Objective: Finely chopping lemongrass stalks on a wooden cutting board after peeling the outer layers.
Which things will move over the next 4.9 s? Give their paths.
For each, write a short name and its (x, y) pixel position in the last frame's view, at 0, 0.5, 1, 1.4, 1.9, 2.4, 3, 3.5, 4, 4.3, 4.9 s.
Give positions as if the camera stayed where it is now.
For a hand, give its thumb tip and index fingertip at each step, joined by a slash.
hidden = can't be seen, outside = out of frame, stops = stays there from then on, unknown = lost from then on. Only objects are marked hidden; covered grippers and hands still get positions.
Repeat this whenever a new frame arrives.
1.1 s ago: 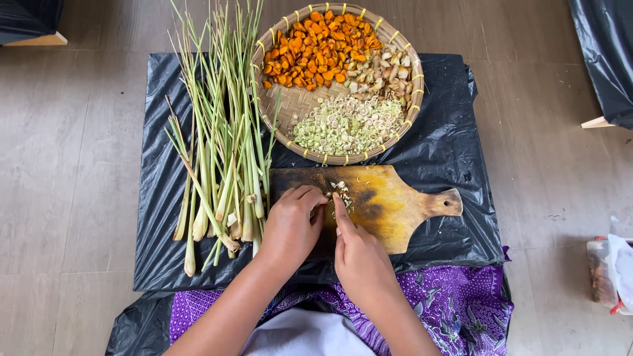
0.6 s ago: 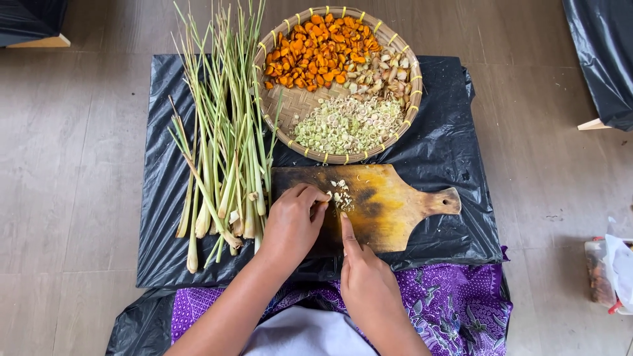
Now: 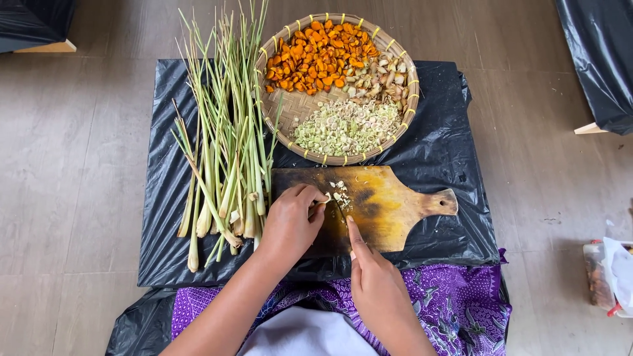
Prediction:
small kitchen knife: (347, 222) (337, 208) (341, 218) (340, 212) (342, 215) (341, 234) (349, 218) (345, 217) (347, 212) (342, 213) (347, 224)
right hand: (355, 262)/(350, 219) (344, 251)/(337, 209) (348, 260)/(342, 218) (348, 254)/(342, 213) (349, 260)/(343, 215) (354, 274)/(345, 229) (358, 259)/(352, 214) (355, 260)/(347, 215) (357, 253)/(349, 209) (354, 255)/(345, 212) (358, 264)/(351, 223)

